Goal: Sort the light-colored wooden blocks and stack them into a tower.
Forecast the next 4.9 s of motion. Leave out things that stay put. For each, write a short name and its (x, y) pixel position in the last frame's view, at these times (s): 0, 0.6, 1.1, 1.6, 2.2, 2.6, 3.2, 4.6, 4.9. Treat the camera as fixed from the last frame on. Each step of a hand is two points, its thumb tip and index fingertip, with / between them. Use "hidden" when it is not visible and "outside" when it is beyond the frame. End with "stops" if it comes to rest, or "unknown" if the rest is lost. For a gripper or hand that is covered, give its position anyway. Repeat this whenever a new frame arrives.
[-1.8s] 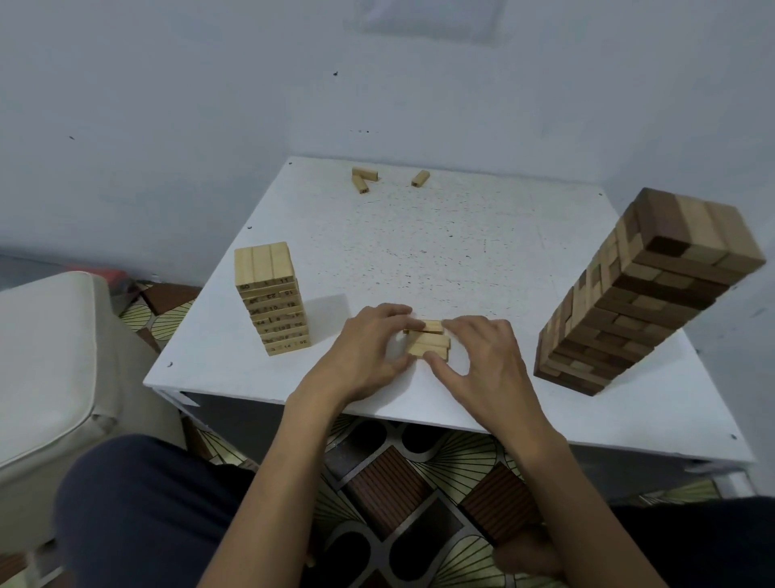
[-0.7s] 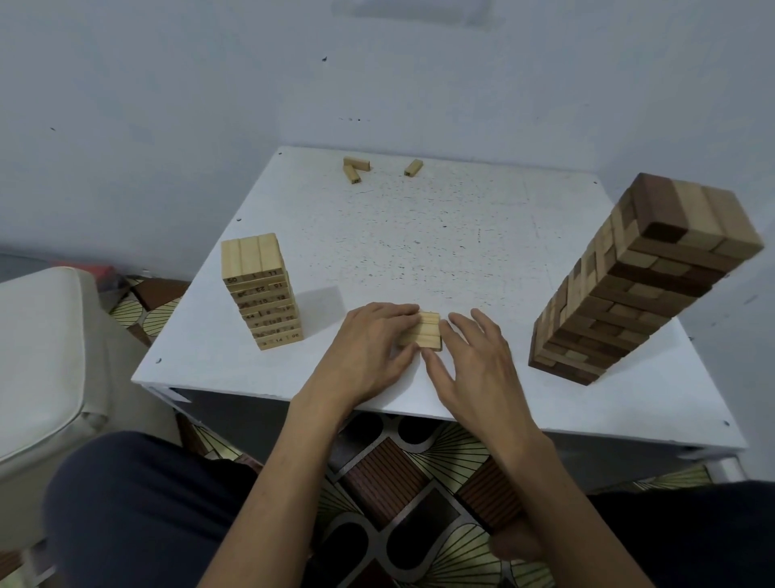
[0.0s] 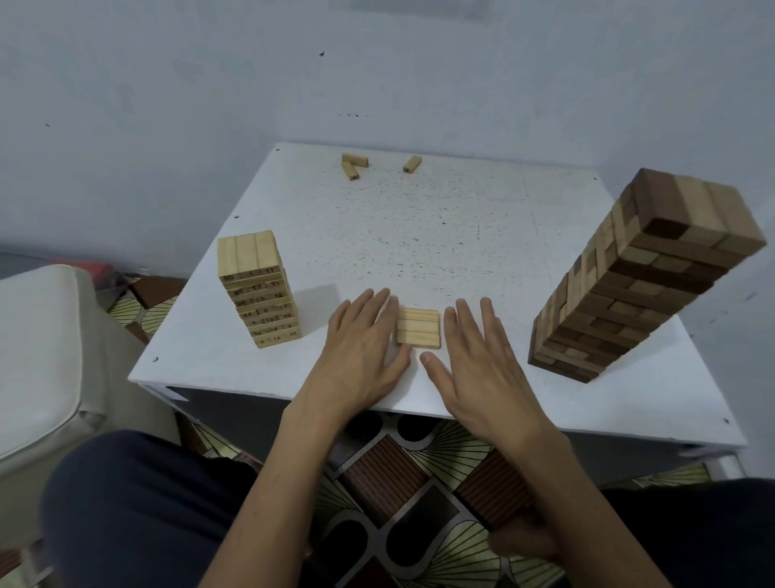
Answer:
row of three light wooden blocks: (419, 327) (418, 328) (418, 328) (420, 313) (283, 221) (244, 243) stops
left hand: (412, 340)/(395, 297) (403, 336)/(389, 295) (406, 339)/(401, 275) (408, 330)/(395, 255) (265, 241)/(195, 119) (227, 268)/(159, 166) (229, 271)/(164, 176) (215, 263)/(192, 222) (176, 222)/(190, 187)
right hand: (430, 353)/(449, 305) (429, 353)/(446, 302) (430, 341)/(431, 288) (428, 337)/(436, 265) (303, 249)/(297, 141) (262, 267)/(249, 171) (264, 270)/(254, 176) (276, 257)/(281, 210) (325, 203)/(322, 173)

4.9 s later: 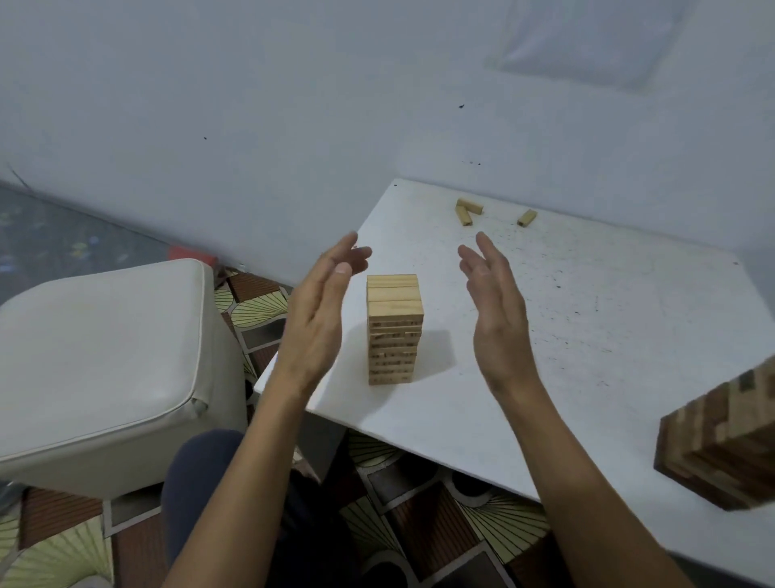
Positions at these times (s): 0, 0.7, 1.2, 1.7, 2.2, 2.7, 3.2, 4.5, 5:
light wooden block: (470, 206) (470, 206) (474, 205) (456, 204) (526, 253) (522, 311) (519, 357) (523, 373) (521, 377)
light wooden block: (464, 216) (464, 216) (470, 214) (457, 214) (530, 267) (552, 365) (535, 388) (531, 387) (518, 390)
light wooden block: (527, 218) (527, 218) (526, 214) (509, 247) (540, 306) (561, 374) (552, 393) (536, 394) (514, 402)
left hand: (343, 264)/(355, 231) (446, 213)/(462, 204) (472, 214)/(469, 212) (450, 216)/(448, 215) (526, 264)/(515, 261) (556, 355)/(523, 366) (517, 361)/(519, 355) (533, 401)/(513, 322) (510, 400)/(511, 344)
right hand: (477, 267)/(474, 234) (510, 226)/(518, 211) (514, 225)/(512, 236) (519, 260)/(511, 258) (552, 324)/(549, 313) (559, 394)/(555, 382) (551, 409)/(544, 397) (562, 394)/(549, 379) (549, 412)/(538, 384)

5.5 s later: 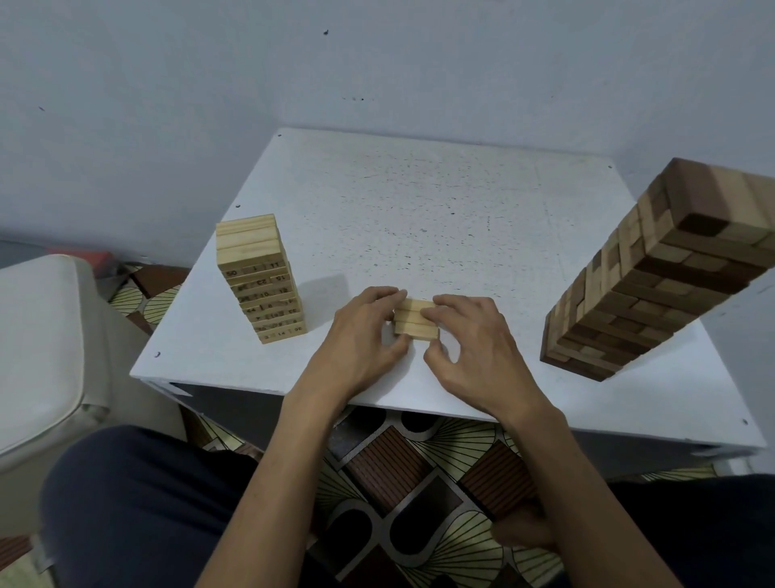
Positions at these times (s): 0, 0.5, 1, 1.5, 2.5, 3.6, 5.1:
light wooden block: (417, 307) (408, 311) (404, 323) (403, 324) (404, 324) (335, 268) (219, 232)
light wooden block: (414, 318) (418, 330) (417, 329) (418, 325) (418, 326) (359, 266) (243, 229)
light wooden block: (415, 331) (431, 334) (432, 334) (432, 328) (432, 327) (382, 262) (265, 226)
left hand: (406, 331)/(402, 288) (426, 346)/(412, 288) (407, 336)/(407, 290) (414, 338)/(418, 287) (413, 343)/(421, 287) (356, 287)/(331, 155) (241, 249)/(199, 142)
right hand: (434, 340)/(423, 313) (449, 328)/(438, 317) (425, 347)/(423, 326) (426, 344)/(424, 317) (424, 348)/(422, 305) (371, 294)/(359, 212) (253, 249)/(234, 182)

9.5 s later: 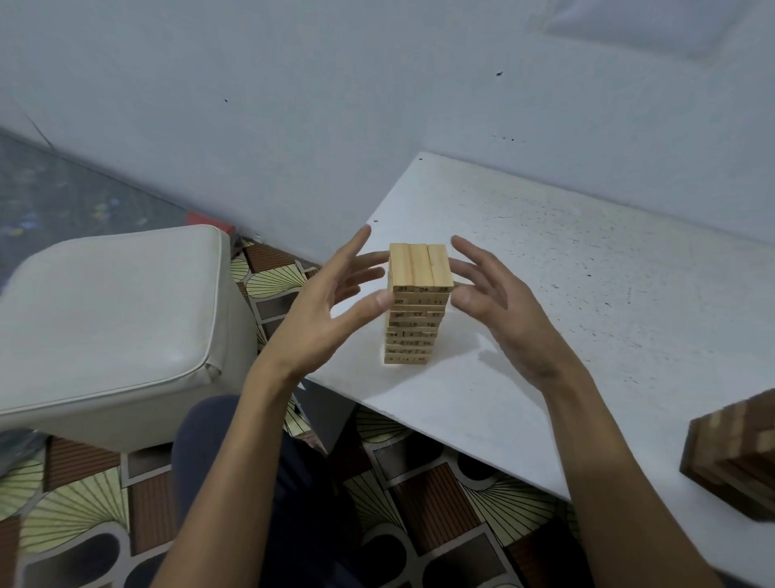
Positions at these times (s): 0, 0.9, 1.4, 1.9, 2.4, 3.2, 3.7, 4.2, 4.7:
light wooden block: (401, 265) (400, 265) (402, 263) (447, 244) (506, 212) (551, 178) (554, 175) stops
light wooden block: (421, 265) (420, 265) (423, 263) (466, 246) (523, 216) (565, 183) (568, 179) stops
light wooden block: (441, 265) (440, 265) (442, 264) (484, 248) (540, 220) (581, 187) stops
small light wooden block tower: (415, 310) (415, 310) (418, 309) (457, 288) (508, 257) (546, 225) stops
left hand: (392, 299)/(369, 225) (395, 365)/(389, 325) (397, 360)/(393, 323) (433, 339)/(429, 302) (478, 301)/(481, 273) (513, 265)/(514, 240) (519, 265)/(516, 238) (484, 296)/(485, 266) (578, 428)/(576, 380)
right hand: (446, 299)/(450, 241) (423, 367)/(420, 310) (423, 364)/(423, 308) (456, 344)/(454, 299) (497, 308)/(502, 273) (529, 273)/(539, 247) (529, 271)/(541, 247) (536, 310)/(555, 281) (570, 498)/(563, 452)

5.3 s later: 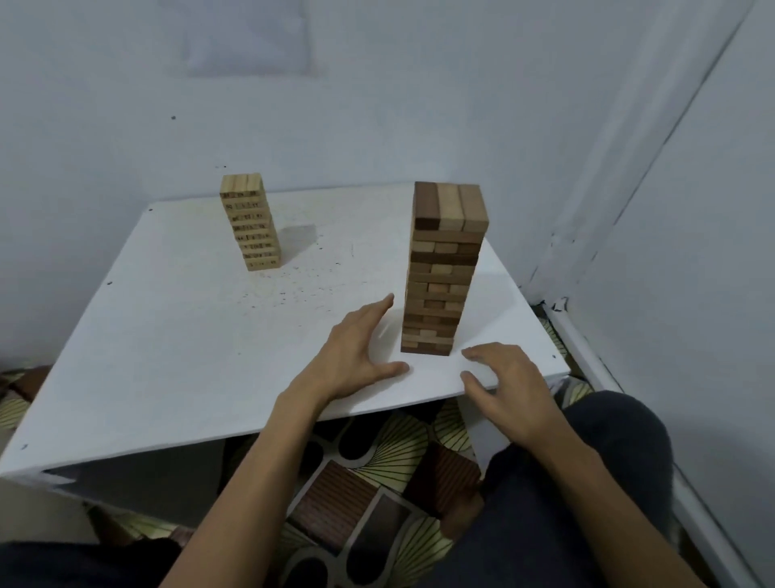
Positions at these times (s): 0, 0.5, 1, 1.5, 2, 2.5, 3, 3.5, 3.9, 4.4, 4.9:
large dark and light brown block tower: (441, 273) (440, 270) (440, 270) (440, 268) (415, 256) (385, 241) (361, 225) (344, 212) (337, 203) (332, 195) (330, 190)
left hand: (410, 364)/(390, 291) (417, 354)/(406, 286) (418, 351)/(404, 290) (413, 347)/(401, 287) (395, 336)/(382, 279) (372, 319)/(358, 270) (355, 299)/(338, 255) (339, 285)/(326, 243) (333, 276)/(320, 233) (328, 268)/(316, 225) (325, 263)/(315, 221)
right hand: (463, 377)/(465, 353) (449, 361)/(472, 278) (439, 352)/(452, 287) (438, 349)/(447, 288) (416, 334)/(424, 275) (390, 316)/(397, 261) (371, 299)/(375, 247) (358, 284)/(360, 238) (351, 273)/(351, 232) (345, 263)/(347, 225) (344, 259)/(345, 221)

